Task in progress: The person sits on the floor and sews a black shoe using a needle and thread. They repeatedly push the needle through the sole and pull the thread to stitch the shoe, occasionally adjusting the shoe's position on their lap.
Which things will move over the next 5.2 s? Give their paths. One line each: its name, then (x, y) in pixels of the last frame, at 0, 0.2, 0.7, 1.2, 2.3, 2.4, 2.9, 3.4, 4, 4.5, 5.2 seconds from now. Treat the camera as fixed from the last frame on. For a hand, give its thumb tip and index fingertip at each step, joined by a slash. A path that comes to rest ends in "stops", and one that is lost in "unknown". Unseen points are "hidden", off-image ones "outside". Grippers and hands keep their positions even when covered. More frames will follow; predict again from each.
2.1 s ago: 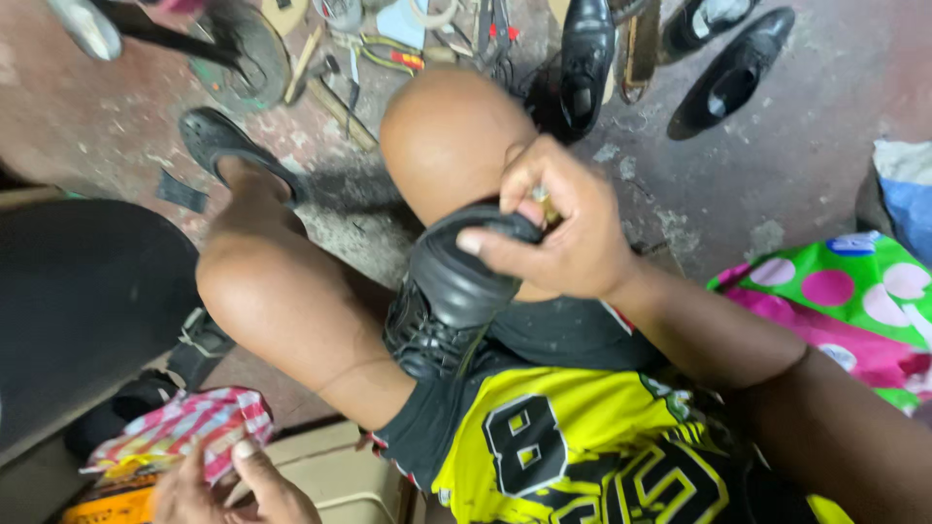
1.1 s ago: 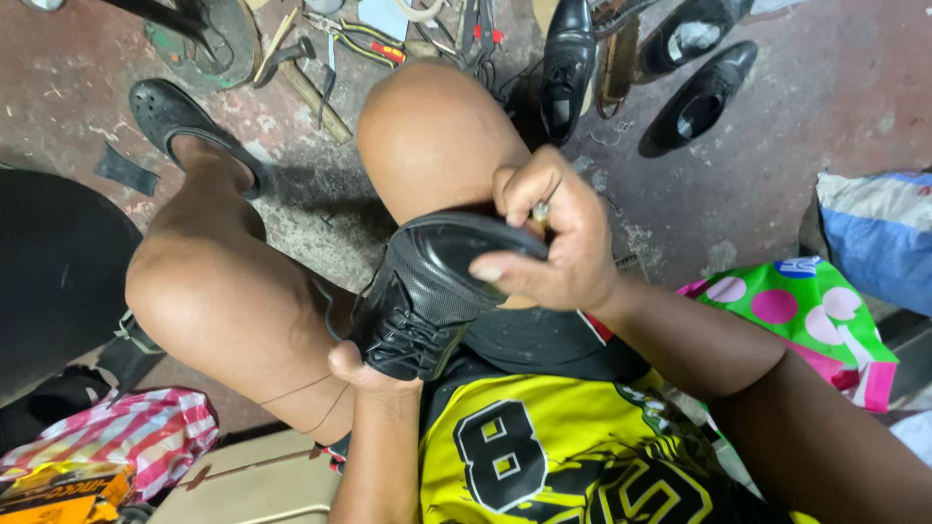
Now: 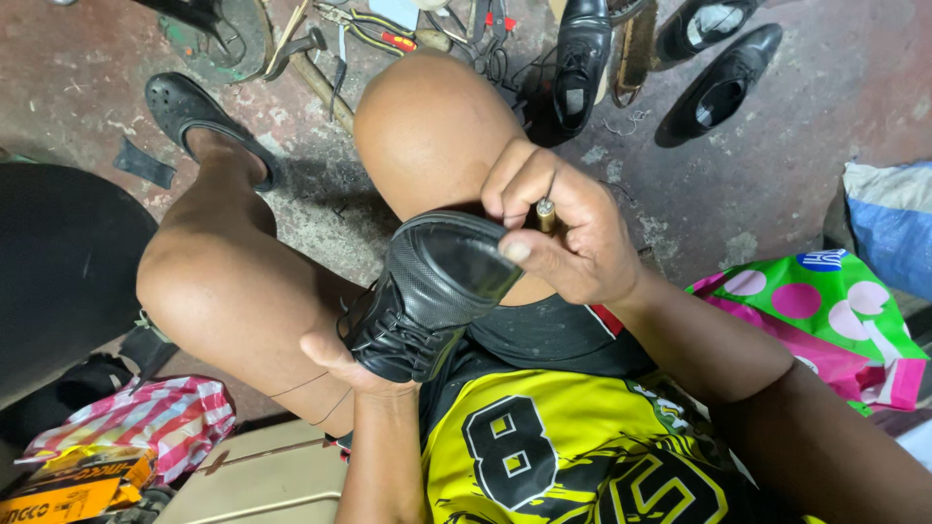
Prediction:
black leather lace-up shoe: (427, 294) (418, 295) (420, 297) (434, 288) (419, 324) (417, 343) (408, 371) (424, 356) (440, 349) (456, 332) (491, 317)
wooden-handled stitching awl: (545, 214) (532, 215) (525, 212) (547, 202) (684, 168) (650, 170) (398, 373) (415, 361) (453, 344) (499, 312) hidden
thin black sewing thread: (306, 386) (313, 388) (309, 391) (315, 386) (538, 239) (539, 242) (548, 258) (532, 258) (510, 266) (297, 401) (297, 401)
left hand: (305, 348)/(393, 249) (300, 340)/(407, 244) (304, 335)/(414, 239) (315, 313)/(420, 243) (423, 373)/(338, 224) (398, 395)/(328, 244) (396, 422)/(353, 286) (433, 423)/(382, 282) (436, 375)/(440, 272) (481, 340)/(462, 249) (539, 326)/(511, 240)
right hand: (501, 248)/(512, 223) (484, 253)/(503, 229) (472, 250)/(495, 230) (495, 231)/(512, 213) (687, 130)/(645, 135) (640, 173)/(615, 155) (456, 368)/(411, 358) (493, 374)/(433, 351) (524, 355)/(470, 340) (569, 328)/(509, 302) (620, 330)/(558, 289)

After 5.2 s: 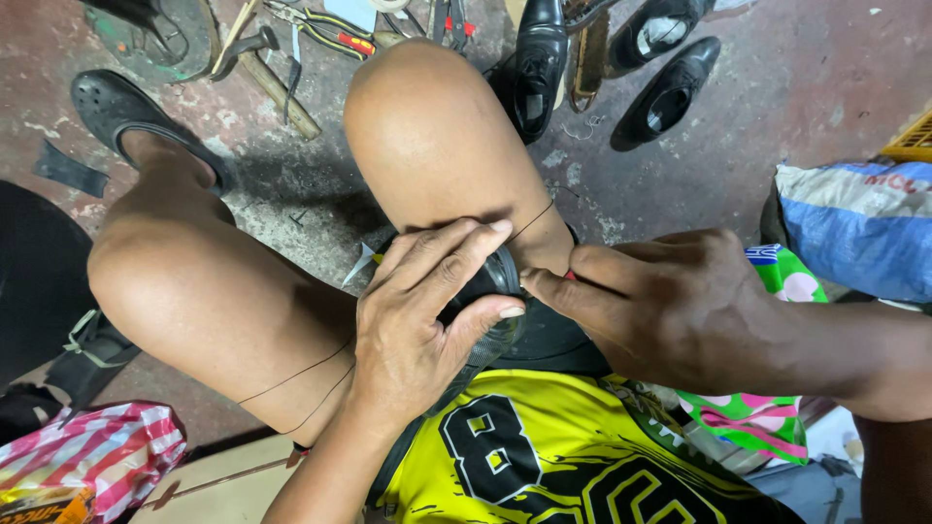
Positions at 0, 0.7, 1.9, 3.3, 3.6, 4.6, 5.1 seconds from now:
black leather lace-up shoe: (478, 303) (460, 318) (413, 286) (409, 298) (408, 294) hidden hidden
left hand: (525, 311)/(498, 223) (395, 410)/(409, 393) unknown
right hand: (601, 316)/(542, 275) (590, 278)/(561, 261) (529, 255)/(494, 200) (512, 264)/(466, 212) (517, 279)/(476, 208) (583, 278)/(544, 250) (562, 254)/(546, 248)

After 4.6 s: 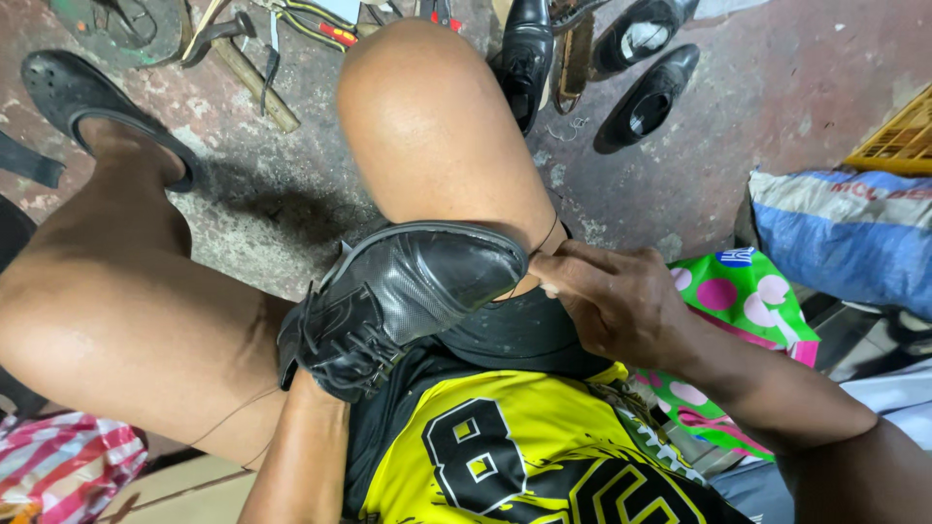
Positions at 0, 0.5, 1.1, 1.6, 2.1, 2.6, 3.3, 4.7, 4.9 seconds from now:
thin black sewing thread: hidden hidden hidden hidden (141, 504) (141, 504) (141, 504) (199, 473) (188, 476)
right hand: (575, 285)/(538, 257) (556, 261)/(540, 255) (553, 268)/(529, 249) (542, 261)/(523, 248) (575, 245)/(560, 245) (564, 232)/(565, 239) (565, 228)/(565, 236) (568, 233)/(566, 246) (565, 247)/(553, 238)

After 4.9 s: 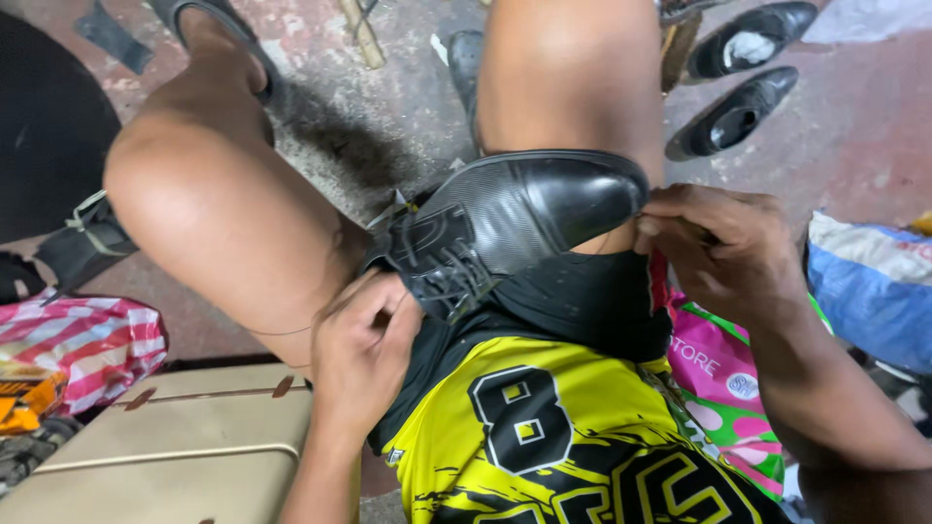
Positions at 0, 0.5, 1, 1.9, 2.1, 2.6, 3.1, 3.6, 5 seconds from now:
black leather lace-up shoe: (498, 230) (490, 235) (474, 240) (482, 246) (482, 245) (479, 250) (475, 245) (477, 237) (444, 244)
thin black sewing thread: (288, 335) (345, 297) (332, 296) (275, 319) (275, 315) (276, 316) (274, 310) hidden (633, 243)
left hand: (409, 309)/(411, 308) (467, 280)/(471, 234) (457, 287)/(470, 236) (458, 303)/(477, 276) (455, 307)/(473, 283) (444, 310)/(463, 280) (450, 305)/(470, 269) (465, 285)/(487, 245) (417, 267)/(428, 245)
right hand: (655, 222)/(645, 210) (651, 225)/(644, 220) (659, 219)/(651, 218) (662, 254)/(656, 248) (660, 250)/(655, 246) (662, 248)/(661, 243) (649, 255)/(638, 241) (641, 256)/(614, 240) (614, 247)/(664, 220)

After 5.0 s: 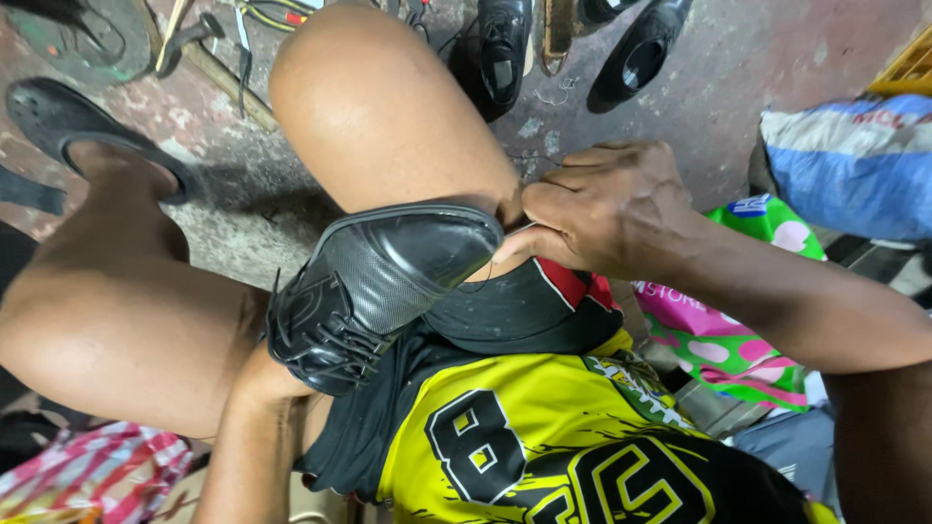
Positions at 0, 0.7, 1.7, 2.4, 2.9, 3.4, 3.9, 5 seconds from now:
black leather lace-up shoe: (373, 288) (354, 297) (440, 250) (362, 290) (350, 291) (344, 297) (408, 277) (401, 278)
wooden-handled stitching awl: hidden hidden (527, 237) (566, 253) (557, 258) (549, 262) (602, 208) (569, 194)
thin black sewing thread: (492, 268) (509, 224) (478, 256) (293, 406) (268, 419) (283, 415) hidden (256, 416)
left hand: (353, 321)/(359, 294) (284, 382)/(286, 353) (439, 260)/(420, 209) (556, 286)/(538, 176) (558, 292)/(522, 177) (551, 284)/(505, 159) (309, 415)/(237, 395) (186, 473)/(194, 519)
right hand: (502, 259)/(542, 215) (551, 237)/(629, 184) (490, 262)/(501, 248) (531, 274)/(521, 251) (821, 13)/(823, 14) (564, 247)/(540, 216) (590, 253)/(569, 174) (514, 243)/(526, 163)

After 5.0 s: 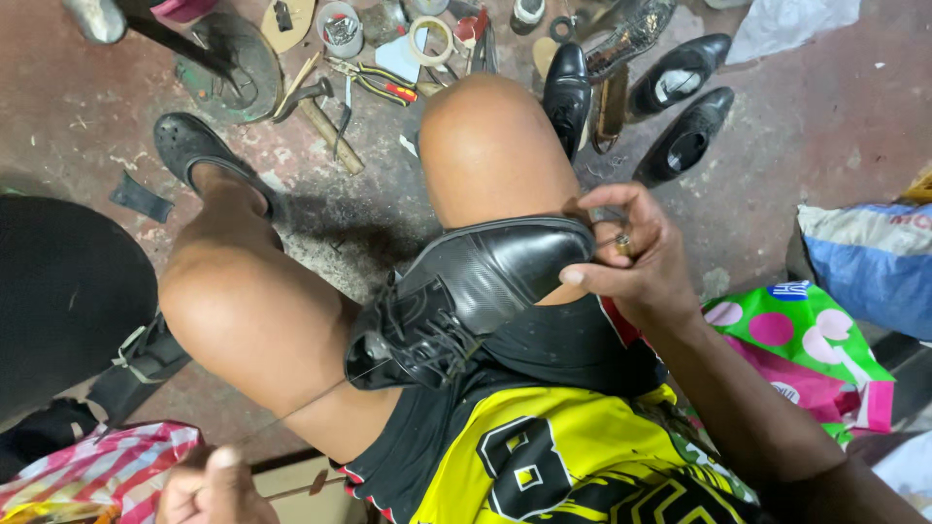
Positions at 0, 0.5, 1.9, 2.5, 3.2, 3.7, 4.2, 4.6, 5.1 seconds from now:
black leather lace-up shoe: (463, 294) (474, 311) (425, 319) (419, 328) (456, 308) (459, 311) (451, 309) (456, 315) (464, 314)
wooden-handled stitching awl: (622, 242) (620, 233) (569, 266) (616, 269) (579, 253) (560, 220) (533, 234) (557, 233) hidden
thin black sewing thread: (299, 408) (324, 406) (313, 407) (327, 404) (313, 414) (341, 395) (356, 375) (324, 398) (294, 412)
left hand: (230, 448)/(228, 496) (242, 448)/(224, 443) (368, 385)/(369, 407) (414, 382)/(406, 359) (401, 407)/(408, 345) (394, 356)/(453, 263) (376, 353)/(448, 255) (363, 355)/(429, 295) (360, 322)/(455, 276)
right hand: (567, 278)/(586, 211) (574, 260)/(590, 195) (535, 325)/(529, 236) (576, 275)/(583, 281) (518, 250)/(547, 245) (536, 217)/(536, 228) (527, 229)/(528, 234) (543, 228)/(539, 236) (536, 255)/(525, 257)

